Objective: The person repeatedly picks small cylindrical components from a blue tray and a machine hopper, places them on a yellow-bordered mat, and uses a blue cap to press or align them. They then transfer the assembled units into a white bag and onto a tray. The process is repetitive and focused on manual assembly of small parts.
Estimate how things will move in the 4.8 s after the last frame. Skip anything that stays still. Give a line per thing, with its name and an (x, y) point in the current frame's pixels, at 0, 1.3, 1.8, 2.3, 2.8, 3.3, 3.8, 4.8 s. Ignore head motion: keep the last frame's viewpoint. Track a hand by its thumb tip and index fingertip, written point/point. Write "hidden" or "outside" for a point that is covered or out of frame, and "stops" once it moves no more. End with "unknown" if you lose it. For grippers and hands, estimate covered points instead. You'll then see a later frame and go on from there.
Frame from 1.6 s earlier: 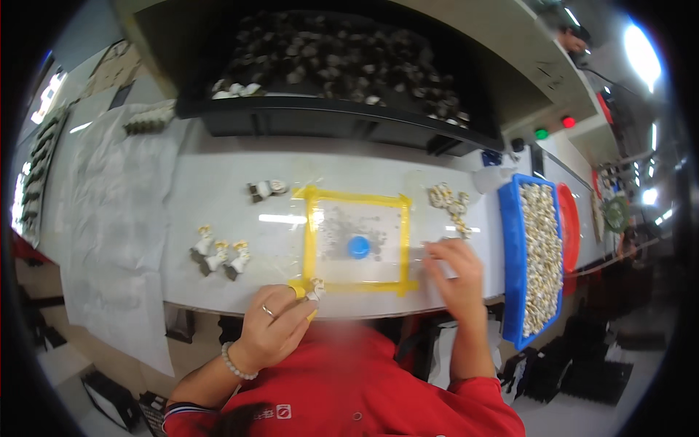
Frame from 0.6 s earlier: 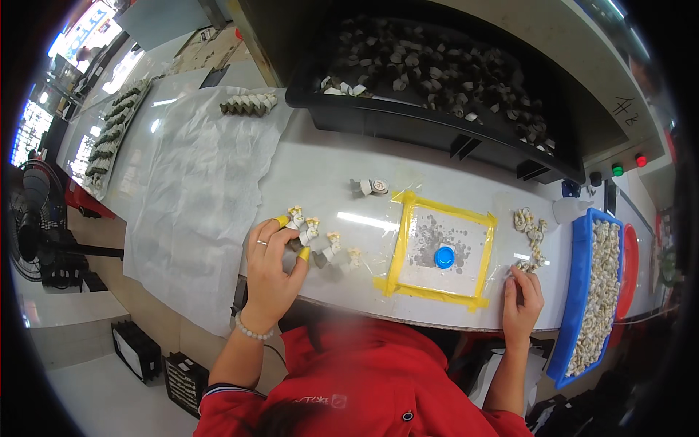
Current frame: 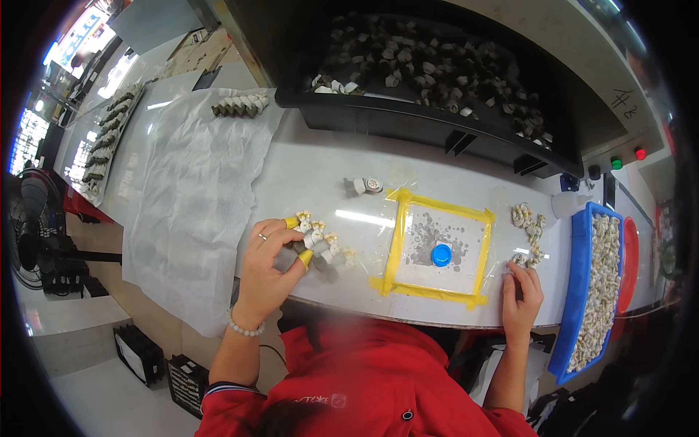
white and gold figurine with dark base: (300, 225) (313, 235) (312, 234) (312, 232) (316, 235) (319, 236) (319, 237) (173, 118)
white and gold figurine with dark base: (312, 237) (324, 247) (324, 246) (323, 243) (327, 245) (329, 246) (330, 247) (182, 115)
white and gold figurine with dark base: (329, 250) (329, 250) (329, 250) (326, 254) (329, 257) (331, 259) (334, 260) (178, 114)
white and gold figurine with dark base: (345, 261) (345, 261) (345, 261) (346, 258) (346, 267) (344, 268) (346, 267) (188, 113)
left hand: (302, 256)/(299, 238) (345, 284)/(319, 252) (316, 278)/(307, 249) (305, 266)/(313, 247) (317, 274)/(319, 250) (315, 273)/(319, 251) (338, 283)/(326, 249) (199, 124)/(179, 110)
right hand: (509, 278)/(511, 265) (510, 276)/(512, 264) (441, 298)/(442, 284) (363, 276)/(348, 259) (358, 276)/(354, 259) (359, 278)/(357, 266) (359, 274)/(364, 264) (483, 297)/(484, 292)

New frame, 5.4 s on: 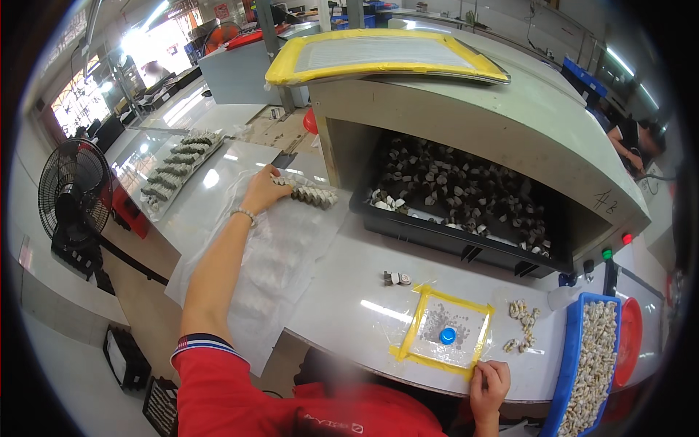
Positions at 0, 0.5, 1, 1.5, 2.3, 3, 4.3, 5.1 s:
white and dark figurine body: (390, 279) (390, 279) (390, 279) (387, 277) (412, 348) (419, 339) (427, 345) (365, 309)
white and gold figurine head: hidden hidden hidden hidden (506, 347) (479, 345) (443, 344) (370, 300)
left hand: (290, 189)/(276, 175) (278, 184)/(276, 178) (270, 179)/(270, 172) (380, 286)/(388, 272) (410, 329)/(420, 330) (413, 342)/(419, 332) (417, 351)/(420, 339) (354, 322)/(355, 308)
right hand: (479, 371)/(481, 366) (479, 371)/(480, 367) (477, 370)/(479, 367) (505, 365)/(510, 358) (504, 351)/(508, 345) (479, 354)/(484, 342) (441, 355)/(443, 338) (505, 347)/(513, 338)

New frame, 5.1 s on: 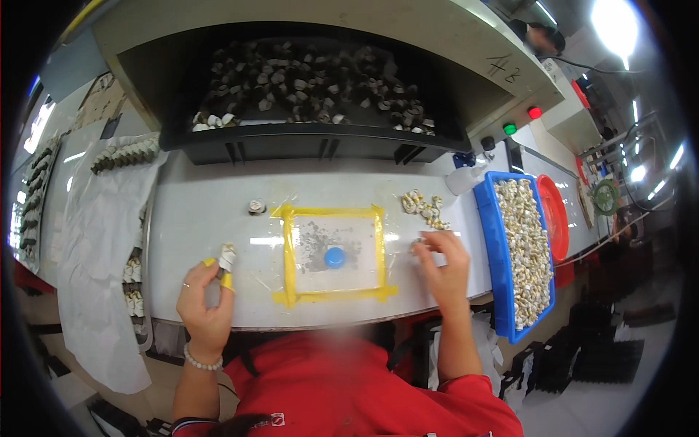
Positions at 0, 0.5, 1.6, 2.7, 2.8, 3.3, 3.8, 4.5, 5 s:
white and dark figurine body: (225, 264) (200, 258) (200, 258) (200, 258) (200, 258) (200, 254) (203, 254) (75, 171) (94, 170)
white and dark figurine body: (257, 208) (261, 209) (291, 287) (318, 292) (318, 290) (232, 261) (223, 254) (82, 167) (103, 166)
white and gold figurine head: (228, 250) (204, 239) (204, 239) (204, 239) (204, 239) (203, 241) (204, 241) hidden hidden
white and gold figurine head: (418, 247) (410, 238) (333, 254) (318, 288) (319, 289) (223, 254) (214, 246) hidden hidden
left hand: (227, 282)/(218, 266) (252, 224)/(257, 196) (301, 300)/(298, 276) (310, 302)/(315, 278) (312, 301)/(317, 276) (234, 280)/(226, 258) (230, 266)/(212, 247) (86, 166)/(79, 161) (89, 159)/(89, 161)
right hand: (414, 250)/(419, 238) (411, 245)/(414, 230) (348, 264)/(339, 250) (330, 294)/(321, 278) (332, 293)/(322, 276) (353, 286)/(348, 268) (394, 285)/(389, 273) (391, 280)/(387, 271) (392, 279)/(387, 270)

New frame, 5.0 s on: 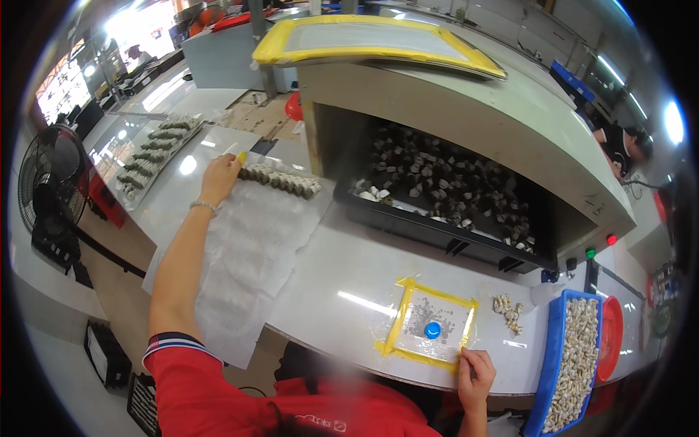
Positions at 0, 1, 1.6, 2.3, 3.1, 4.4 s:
handful of white and dark figurine bodies: hidden hidden hidden hidden (451, 202) (373, 281)
left hand: (240, 161)/(237, 162) (461, 212)/(465, 177) (460, 211)/(471, 192) (461, 218)/(463, 196) (460, 209)/(464, 197) (373, 291)/(378, 265)
right hand: (465, 359)/(464, 351) (452, 363)/(452, 353) (448, 363)/(449, 349) (452, 357)/(454, 346) (452, 361)/(454, 348) (385, 378)/(385, 370)

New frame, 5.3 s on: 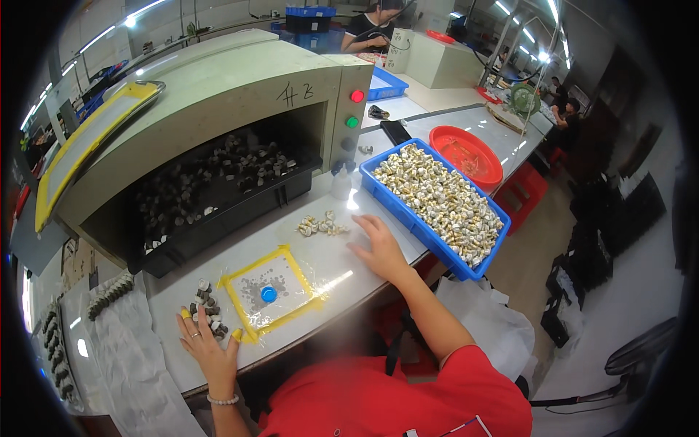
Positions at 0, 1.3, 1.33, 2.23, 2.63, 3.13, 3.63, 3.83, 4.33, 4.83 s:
handful of white and dark figurine bodies: hidden hidden hidden hidden hidden (220, 185) (183, 323) (195, 346) (191, 315) (193, 323)
white and gold figurine head: hidden hidden hidden hidden hidden hidden hidden hidden (350, 250) (323, 291)
left hand: (235, 336)/(199, 308) (253, 182)/(254, 147) (255, 182)/(256, 147) (254, 182)/(260, 152) (247, 182)/(258, 156) (224, 187)/(217, 173) (194, 332)/(184, 315) (204, 352)/(189, 338) (204, 326)/(181, 303) (232, 347)/(180, 316)
right hand: (348, 249)/(349, 220) (344, 284)/(341, 270) (344, 285)/(341, 270) (349, 285)/(347, 276) (350, 283)/(347, 274) (410, 224)/(403, 208) (408, 222)/(400, 207) (366, 251)/(360, 239) (354, 256)/(352, 247) (330, 290)/(318, 285)

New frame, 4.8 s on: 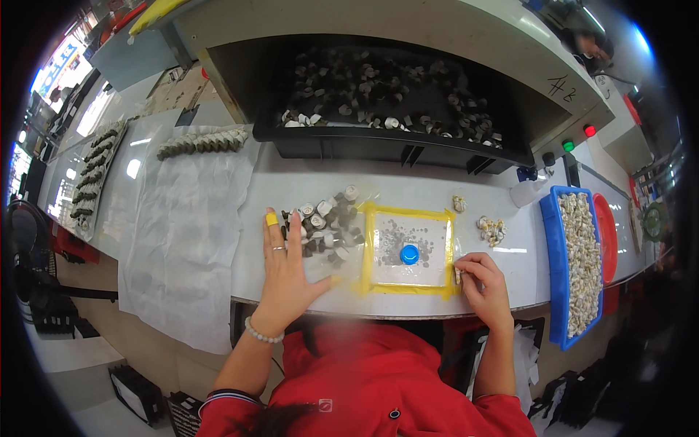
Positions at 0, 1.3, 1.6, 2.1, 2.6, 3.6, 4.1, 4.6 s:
handful of white and dark figurine bodies: (305, 227) (299, 213) stops
white and dark figurine body: hidden (333, 251) (353, 266) (389, 270) (395, 274) (303, 271) (296, 270) (296, 270)
white and gold figurine head: (459, 274) (452, 264) (416, 255) (412, 255) (413, 270) (306, 259) (301, 254) (301, 254)
white and dark figurine body: hidden (362, 234) (362, 234) (362, 234) (362, 234) (362, 234) (356, 232) (355, 251)
white and gold figurine head: hidden hidden hidden hidden hidden (483, 223) (453, 260) (457, 264)
left hand: (328, 273)/(293, 212) (331, 266)/(331, 243) (348, 266)/(360, 258) (382, 274)/(380, 260) (384, 281)/(385, 267) (297, 288)/(294, 272) (355, 254)/(364, 230) (345, 266)/(348, 245)
right hand: (465, 277)/(460, 266) (453, 273)/(455, 257) (421, 262)/(416, 247) (418, 260)/(412, 245) (416, 278)/(411, 259) (487, 229)/(490, 219) (455, 260)/(455, 251) (459, 271)/(457, 256)

